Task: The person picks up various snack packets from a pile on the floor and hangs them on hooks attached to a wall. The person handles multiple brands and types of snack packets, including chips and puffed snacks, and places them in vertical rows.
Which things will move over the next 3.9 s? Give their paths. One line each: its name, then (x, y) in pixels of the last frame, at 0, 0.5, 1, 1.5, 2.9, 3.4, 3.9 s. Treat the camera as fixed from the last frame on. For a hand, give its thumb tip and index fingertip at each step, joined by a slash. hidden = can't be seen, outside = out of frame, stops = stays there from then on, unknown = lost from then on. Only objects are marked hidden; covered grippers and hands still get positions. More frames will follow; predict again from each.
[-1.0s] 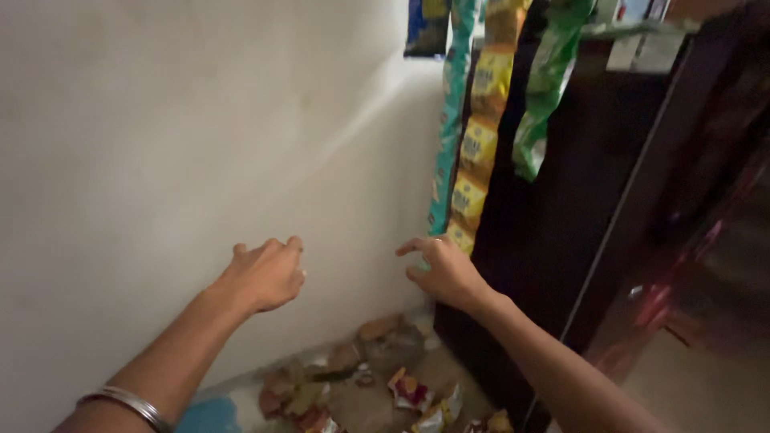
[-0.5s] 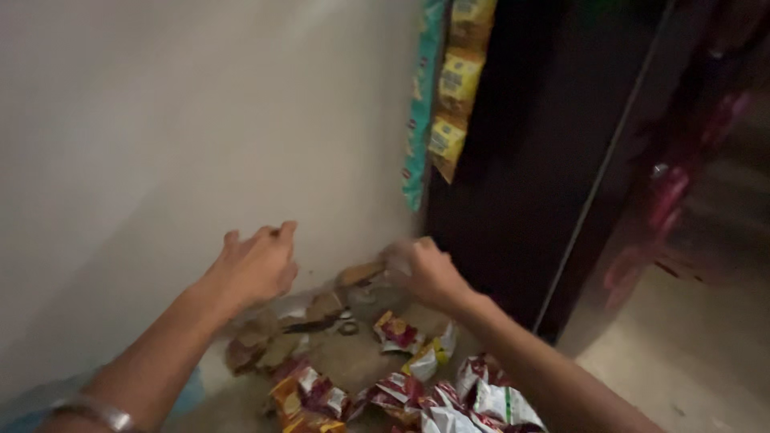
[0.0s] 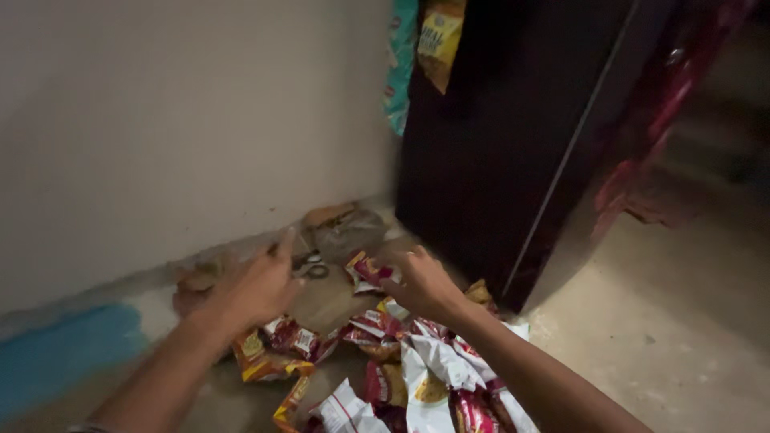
maroon snack packet strip: (365, 330) (365, 330) (365, 330) (365, 330) (309, 241) (283, 239) (313, 274)
left hand: (299, 284)/(283, 226) (322, 338)/(307, 317) (345, 369)/(351, 338) (347, 353)/(348, 326) (300, 236)/(291, 208) (275, 269)/(259, 237) (301, 298)/(283, 305)
right hand: (380, 285)/(379, 266) (389, 326)/(384, 313) (383, 360)/(381, 343) (379, 367)/(373, 346) (398, 276)/(381, 313) (380, 242)/(365, 244) (355, 246)/(352, 242)

